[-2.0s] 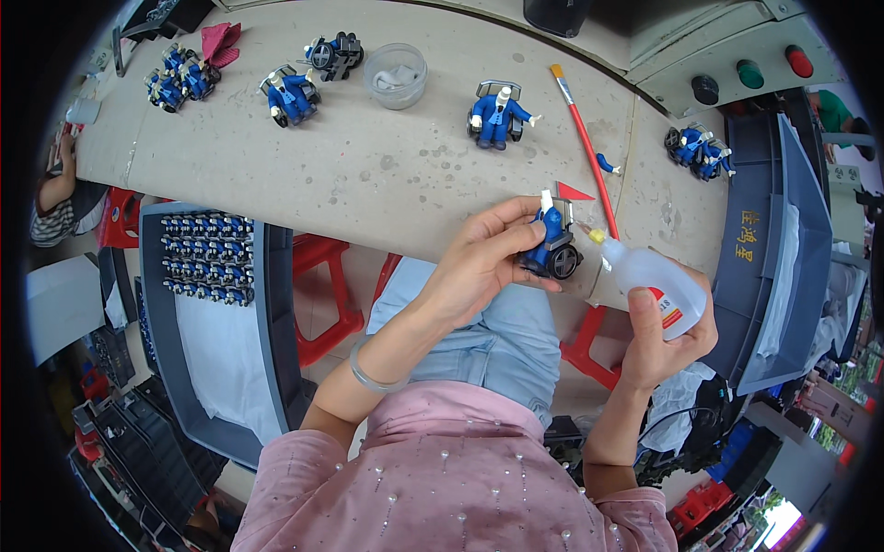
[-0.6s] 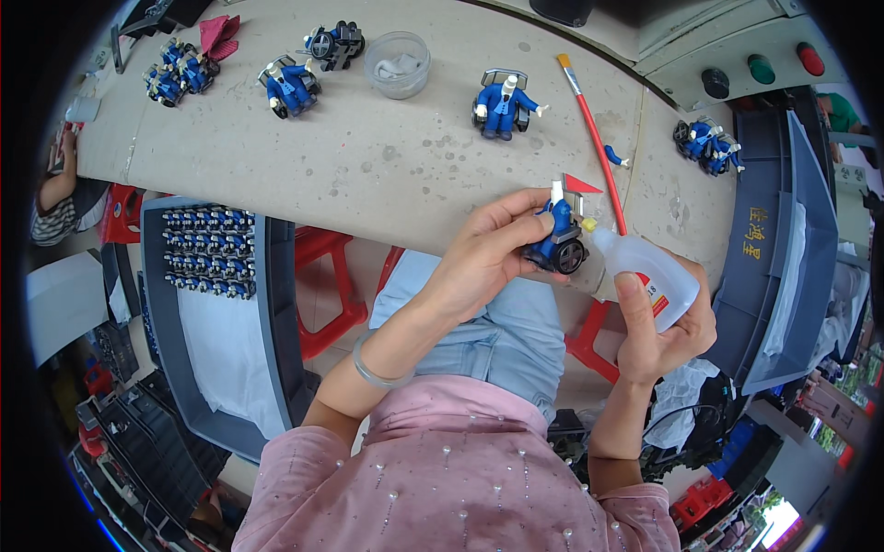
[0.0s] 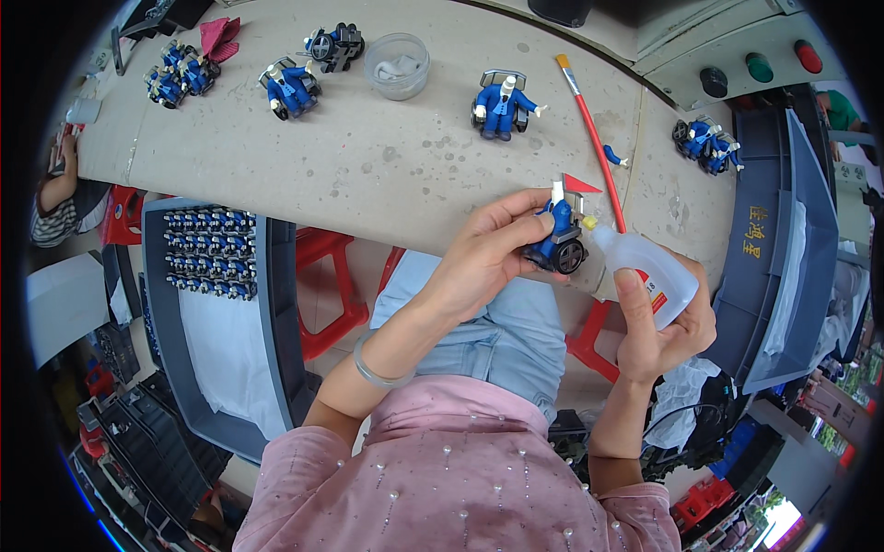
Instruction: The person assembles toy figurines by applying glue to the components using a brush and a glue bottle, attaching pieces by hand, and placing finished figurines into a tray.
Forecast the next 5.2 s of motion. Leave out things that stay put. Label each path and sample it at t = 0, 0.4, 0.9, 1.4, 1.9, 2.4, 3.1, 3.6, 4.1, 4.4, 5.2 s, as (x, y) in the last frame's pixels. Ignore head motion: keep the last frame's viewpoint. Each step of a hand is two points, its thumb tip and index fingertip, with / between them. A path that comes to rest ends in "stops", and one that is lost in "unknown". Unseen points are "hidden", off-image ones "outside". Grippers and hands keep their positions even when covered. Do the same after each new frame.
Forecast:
blue wheelchair figurine: (558, 236) (566, 242) (569, 239) (515, 239) (412, 213) (413, 212) (410, 211) (428, 203) (436, 209) (435, 225) (443, 228)
white glue bottle with yellow tip: (645, 273) (668, 272) (717, 297) (701, 270) (693, 236) stops
orange lighter: hidden hidden hidden hidden hidden hidden (726, 29) (731, 16) (735, 4) outside hidden
black bag: hidden hidden hidden (761, 56) (761, 56) (761, 56) (824, 85) (808, 61) (837, 97) stops
left hand: (544, 216)/(568, 198) (553, 226)/(573, 206) (557, 225)/(577, 199) (506, 226)/(524, 202) (404, 210)/(399, 180) (412, 212)/(387, 185) (408, 212)/(376, 177) (431, 212)/(398, 185) (443, 215)/(411, 196) (440, 222)/(414, 198) (436, 226)/(424, 199)
right hand: (618, 267)/(649, 247) (662, 282)/(674, 255) (711, 306)/(715, 257) (677, 268)/(694, 255) (671, 252)/(700, 225) unknown

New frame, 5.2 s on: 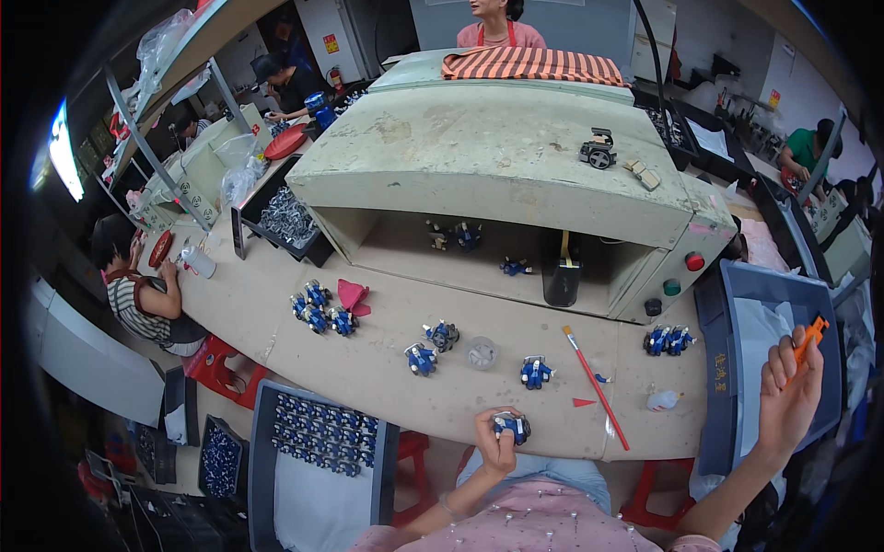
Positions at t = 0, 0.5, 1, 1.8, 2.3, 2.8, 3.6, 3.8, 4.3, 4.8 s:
orange lighter: (808, 342) (721, 390) (690, 403) (692, 400) (693, 397) (688, 409) (702, 403) (708, 407) stops
right hand: (816, 340)/(801, 338) (743, 372)/(711, 404) (701, 388)/(685, 426) unknown

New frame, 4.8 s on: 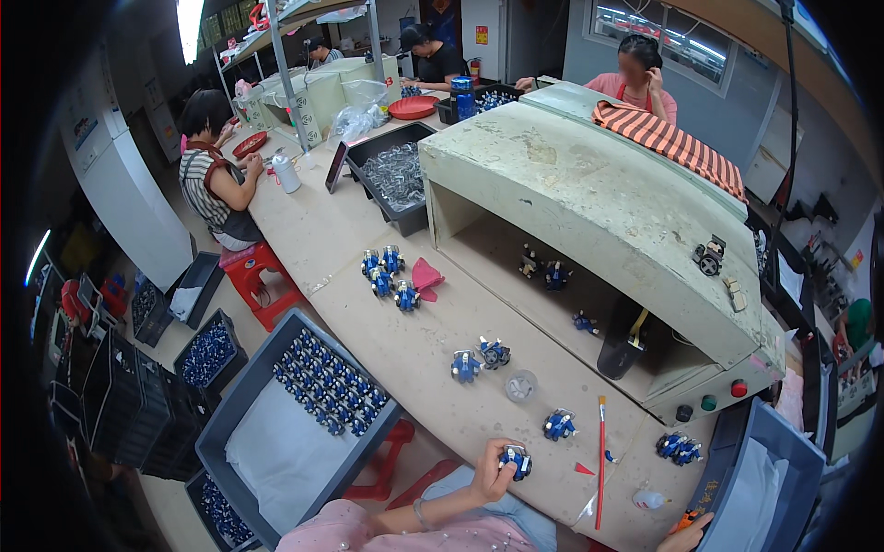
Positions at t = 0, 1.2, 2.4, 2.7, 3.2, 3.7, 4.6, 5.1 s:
blue wheelchair figurine: (515, 461) (502, 444) (593, 471) (595, 468) (591, 477) stops
left hand: (513, 460)/(512, 444) (503, 443)/(498, 423) (589, 458)/(599, 447) (595, 453)/(608, 447) (592, 458)/(605, 463) stops
right hand: (717, 510)/(702, 505) (727, 354)/(722, 355) (626, 514)/(650, 490) (640, 507)/(638, 497) (644, 505)/(650, 494) (617, 506)/(643, 493) stops

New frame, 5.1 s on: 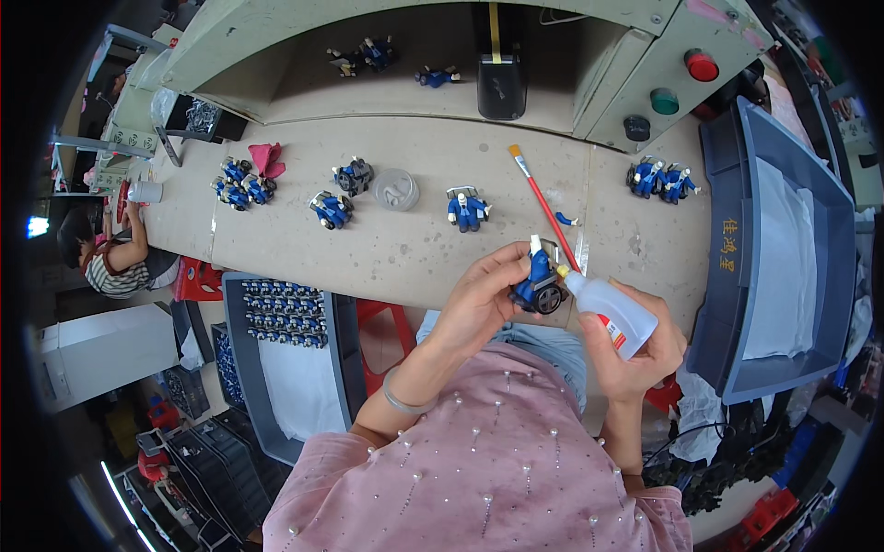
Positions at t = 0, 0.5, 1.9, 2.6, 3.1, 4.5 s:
white glue bottle with yellow tip: (613, 313) (610, 312) (611, 310) (611, 312) (670, 279) (649, 294)
right hand: (582, 315)/(617, 285) (577, 313)/(612, 283) (576, 312)/(612, 284) (578, 314)/(611, 286) (669, 292)/(661, 255) (624, 299)/(641, 275)

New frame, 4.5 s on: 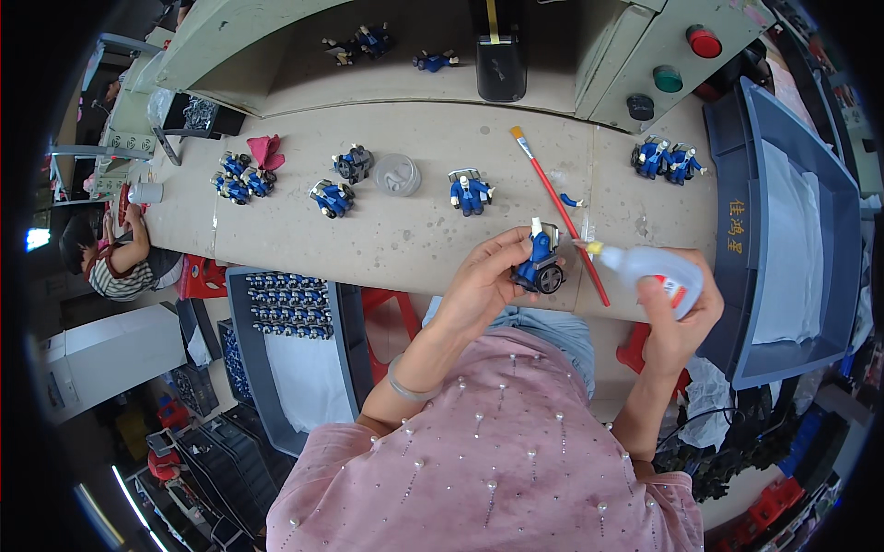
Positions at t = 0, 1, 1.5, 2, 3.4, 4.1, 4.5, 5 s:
blue wheelchair figurine: (540, 261) (498, 254) (502, 255) (509, 245) (512, 253) (506, 263) (505, 254) (507, 244)
white glue bottle with yellow tip: (658, 276) (660, 226) stops
small blue figurine arm: (570, 200) (570, 200) (578, 188) (511, 238) (516, 253) (509, 263) (509, 254) (521, 250)
left hand: (524, 239)/(548, 236) (476, 240)/(499, 230) (480, 243)/(501, 227) (502, 240)/(508, 226) (506, 254)/(508, 228) (503, 264)/(499, 240) (507, 259)/(498, 229) (504, 252)/(475, 233)
right hand: (633, 281)/(649, 256) (611, 244)/(615, 226) (590, 205)/(593, 197) (537, 253)/(537, 232) (535, 265)/(545, 246) (533, 271)/(533, 257) (530, 264)/(533, 252) (527, 270)/(541, 246)

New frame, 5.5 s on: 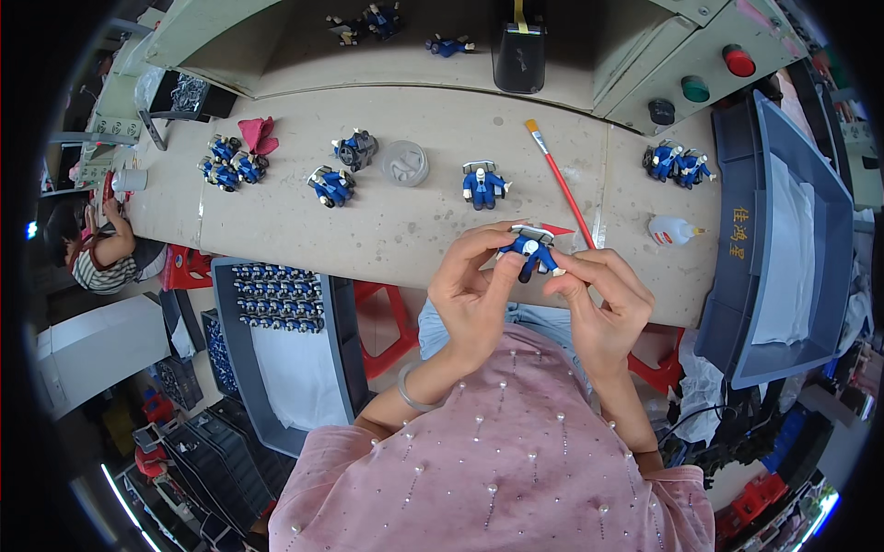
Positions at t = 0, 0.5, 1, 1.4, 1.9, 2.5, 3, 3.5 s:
blue wheelchair figurine: (532, 251) (534, 256) (532, 260) (531, 252) (514, 251) (522, 255) (521, 268) (514, 250)
small blue figurine arm: (550, 262) (552, 267) (551, 274) (552, 259) (489, 235) (511, 230) (521, 247) (516, 227)
left hand: (512, 255)/(503, 236) (516, 259)/(509, 241) (519, 262)/(511, 242) (520, 254)/(507, 234) (498, 237)/(519, 219) (504, 245)/(530, 233) (513, 243)/(530, 239) (482, 226)/(515, 235)
right hand: (553, 274)/(560, 253) (561, 274)/(562, 257) (561, 280)/(563, 264) (553, 268)/(561, 251) (556, 271)/(581, 246) (560, 253)/(564, 230) (555, 260)/(559, 237) (579, 213)/(591, 198)

